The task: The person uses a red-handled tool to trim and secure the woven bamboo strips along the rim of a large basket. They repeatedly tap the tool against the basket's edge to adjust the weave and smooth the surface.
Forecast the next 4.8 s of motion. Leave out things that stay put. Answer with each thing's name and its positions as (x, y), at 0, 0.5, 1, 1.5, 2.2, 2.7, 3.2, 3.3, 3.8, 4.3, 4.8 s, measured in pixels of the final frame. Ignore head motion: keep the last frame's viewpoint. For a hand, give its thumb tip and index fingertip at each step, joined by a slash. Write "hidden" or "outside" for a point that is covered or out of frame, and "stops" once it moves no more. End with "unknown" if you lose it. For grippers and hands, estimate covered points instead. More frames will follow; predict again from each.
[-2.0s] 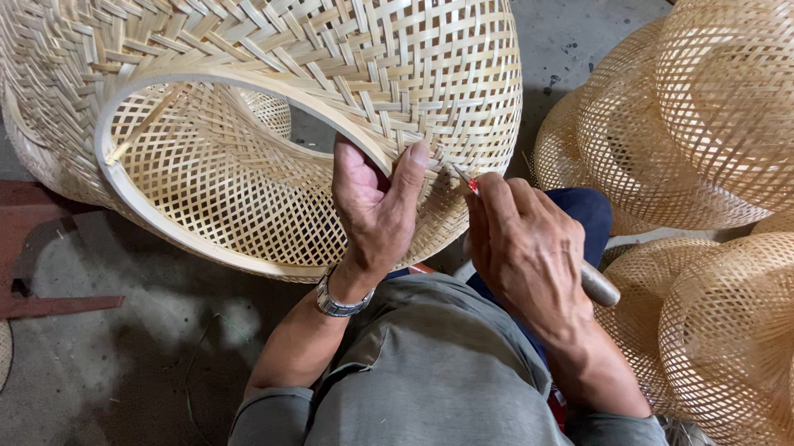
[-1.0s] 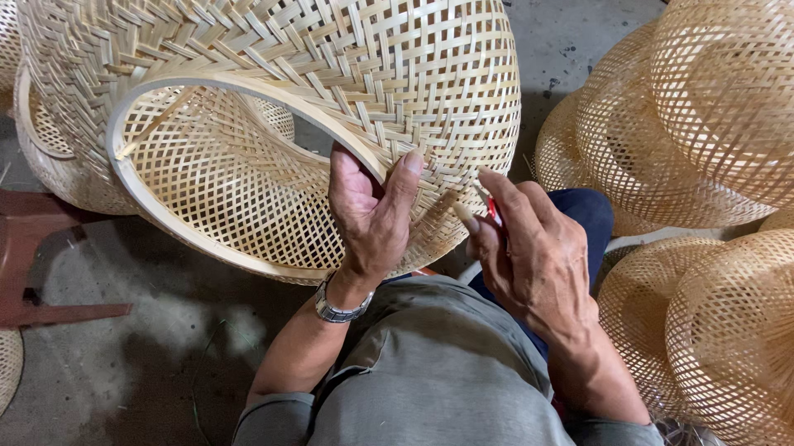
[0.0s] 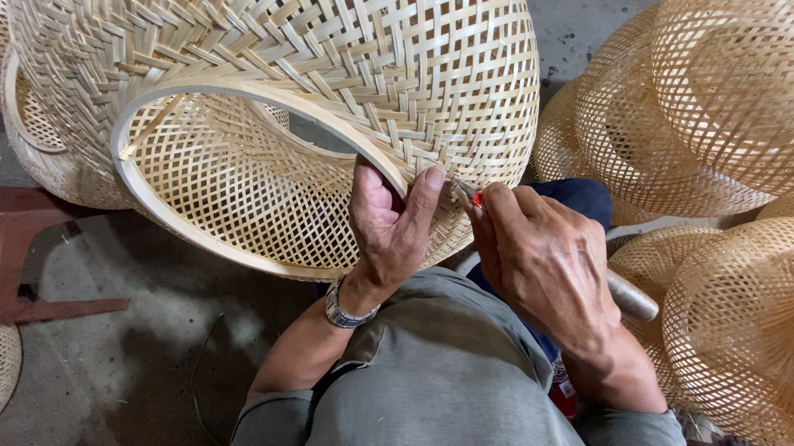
large woven bamboo basket: (288, 114) (290, 112) (291, 112) (294, 110) (327, 135) (344, 139) (330, 139) (329, 139) (322, 143) (317, 137) (314, 135)
red-handled knife: (511, 225) (511, 222) (507, 233) (509, 235) (487, 238) (486, 260) (514, 256) (514, 253) (517, 247) (518, 260) (512, 253)
left hand: (435, 171)/(417, 150) (436, 173)/(417, 151) (436, 166)/(416, 149) (421, 166)/(400, 135) (418, 182)/(415, 146) (432, 185)/(430, 151) (437, 195)/(430, 166) (439, 194)/(431, 169) (448, 196)/(436, 170) (432, 186)/(422, 161) (439, 203)/(418, 145)
right hand: (474, 210)/(499, 215) (477, 207)/(498, 213) (476, 216)/(492, 217) (480, 228)/(495, 181) (463, 245)/(454, 186) (479, 244)/(458, 206) (468, 238)/(471, 208) (473, 238)/(475, 207) (473, 234)/(479, 210) (484, 249)/(505, 200) (497, 252)/(502, 202)

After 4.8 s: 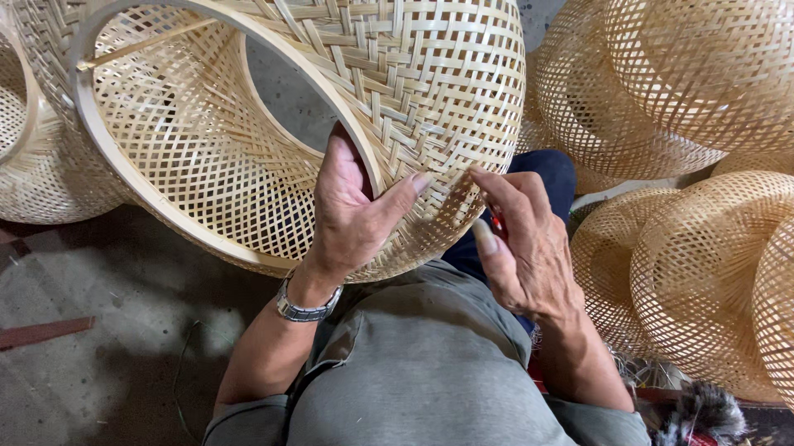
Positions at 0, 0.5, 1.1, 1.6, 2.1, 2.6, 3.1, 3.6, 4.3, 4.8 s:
large woven bamboo basket: (283, 111) (282, 111) (297, 113) (297, 113) (299, 113) (290, 111) (298, 113) (299, 111) (301, 105) (292, 94)
red-handled knife: (498, 223) (518, 214) (539, 223) (545, 227) (549, 216) (543, 216) (533, 244) (510, 234) (515, 234) (514, 226)
left hand: (420, 177)/(395, 117) (427, 187)/(399, 135) (437, 195)/(412, 147) (442, 198)/(414, 148) (441, 200)/(409, 148) (433, 194)/(407, 143) (438, 192)/(422, 154) (441, 193)/(424, 158) (430, 182)/(406, 138) (422, 175)/(402, 133)
right hand: (482, 223)/(484, 171) (489, 216)/(504, 177) (504, 222)/(506, 173) (518, 202)/(516, 172) (514, 195)/(516, 173) (503, 207)/(501, 171) (483, 217)/(489, 193) (468, 212)/(477, 189) (474, 215)/(485, 193) (502, 225)/(489, 208)

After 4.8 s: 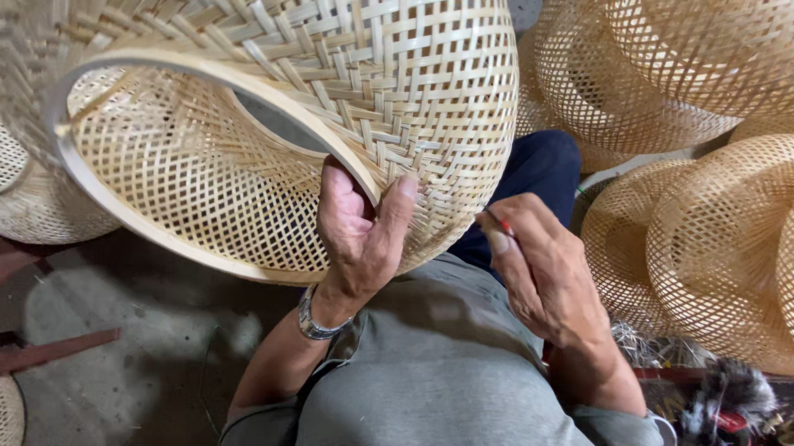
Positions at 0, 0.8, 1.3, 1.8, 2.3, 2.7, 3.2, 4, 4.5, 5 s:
large woven bamboo basket: (261, 118) (228, 98) (219, 96) (221, 100) (222, 97) (219, 97) (220, 100) (215, 107) stops
red-handled knife: (509, 230) (471, 226) (450, 214) (447, 211) (450, 210) (449, 190) (446, 177) (504, 174) (490, 199) (468, 248)
left hand: (407, 186)/(383, 143) (395, 164)/(354, 133) (376, 147)/(332, 119) (377, 150)/(326, 114) (391, 148)/(339, 114) (391, 151)/(335, 117) (392, 150)/(341, 119) (381, 162)/(332, 138) (379, 158)/(329, 128) (391, 154)/(352, 130)
right hand: (496, 230)/(482, 214) (455, 180)/(448, 210) (437, 159)/(424, 188) (432, 155)/(417, 180) (429, 153)/(417, 181) (430, 164)/(427, 175) (432, 174)/(439, 162) (461, 167)/(458, 144) (477, 193)/(458, 191) (450, 182)/(432, 206)

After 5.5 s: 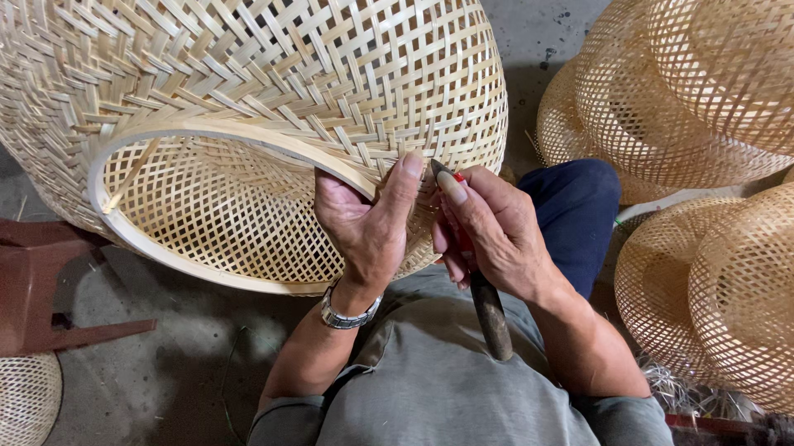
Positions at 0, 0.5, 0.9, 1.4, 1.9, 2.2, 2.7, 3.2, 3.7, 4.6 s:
red-handled knife: (471, 254) (483, 253) (486, 240) (458, 171) (482, 213) (477, 207) (489, 203) (485, 203) (496, 218) (499, 221)
left hand: (412, 164)/(380, 149) (400, 162)/(371, 136) (404, 156)/(378, 140) (405, 158)/(376, 128) (386, 159)/(358, 130) (387, 162)/(355, 124) (389, 167)/(358, 128) (386, 168)/(365, 134) (378, 168)/(358, 141) (366, 174)/(349, 142)
right hand: (460, 185)/(442, 209) (450, 178)/(449, 210) (441, 167)/(454, 195) (461, 183)/(472, 195) (467, 222)/(471, 199) (463, 217)/(464, 190) (437, 202)/(446, 158) (430, 203)/(436, 169) (442, 204)/(460, 166) (506, 223)/(488, 187)

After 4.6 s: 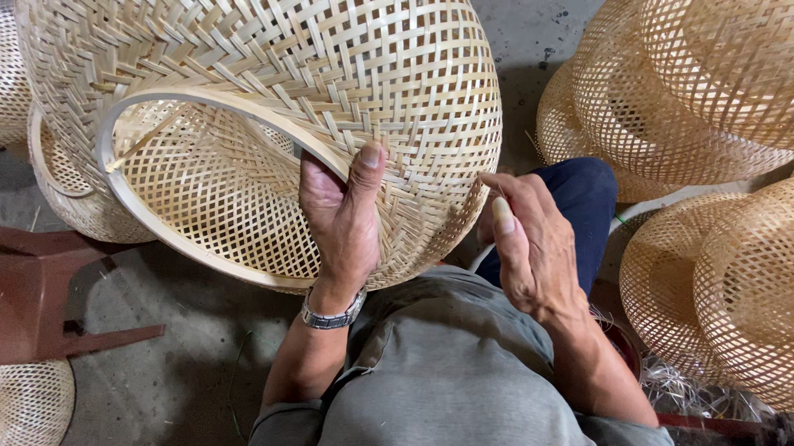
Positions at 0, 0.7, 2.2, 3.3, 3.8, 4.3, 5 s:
large woven bamboo basket: (270, 121) (274, 119) (269, 110) (249, 114) (222, 109) (236, 121) (234, 125)
red-handled knife: (499, 204) (482, 210) (466, 204) hidden (533, 177) (489, 233) (483, 188)
left hand: (369, 159)/(353, 130) (414, 168)/(350, 119) (419, 172)/(350, 129) (412, 166)/(343, 128) (344, 143)/(259, 100) (279, 135)/(269, 104) (323, 133)/(269, 80)
right hand: (505, 204)/(487, 172) (473, 224)/(486, 164) (452, 222)/(480, 142) (445, 195)/(446, 149) (530, 123)/(548, 79) (467, 162)/(467, 129) (462, 194)/(469, 147)

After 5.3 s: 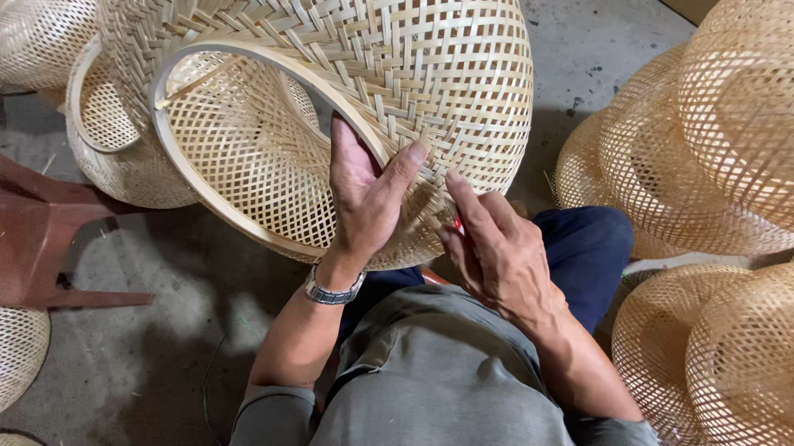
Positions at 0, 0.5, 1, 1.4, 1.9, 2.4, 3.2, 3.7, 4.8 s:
large woven bamboo basket: (323, 111) (320, 115) (322, 118) (325, 115) (323, 116) (367, 117) (322, 108) (332, 116) (331, 115)
red-handled knife: (460, 224) (512, 227) (509, 225) (508, 227) (564, 198) (561, 212) (536, 242) (524, 231) (520, 215)
left hand: (421, 145)/(380, 94) (442, 161)/(407, 120) (449, 170)/(411, 119) (448, 169)/(414, 122) (409, 160)/(399, 125) (403, 66)/(404, 30) (426, 122)/(354, 63) (431, 134)/(417, 106) (438, 140)/(428, 111)
right hand: (447, 231)/(454, 178) (476, 212)/(494, 215) (480, 210)/(497, 212) (478, 209)/(493, 212) (515, 173)/(579, 118) (508, 190)/(565, 120) (535, 205)/(517, 181) (492, 219)/(499, 204) (489, 212)/(500, 198)

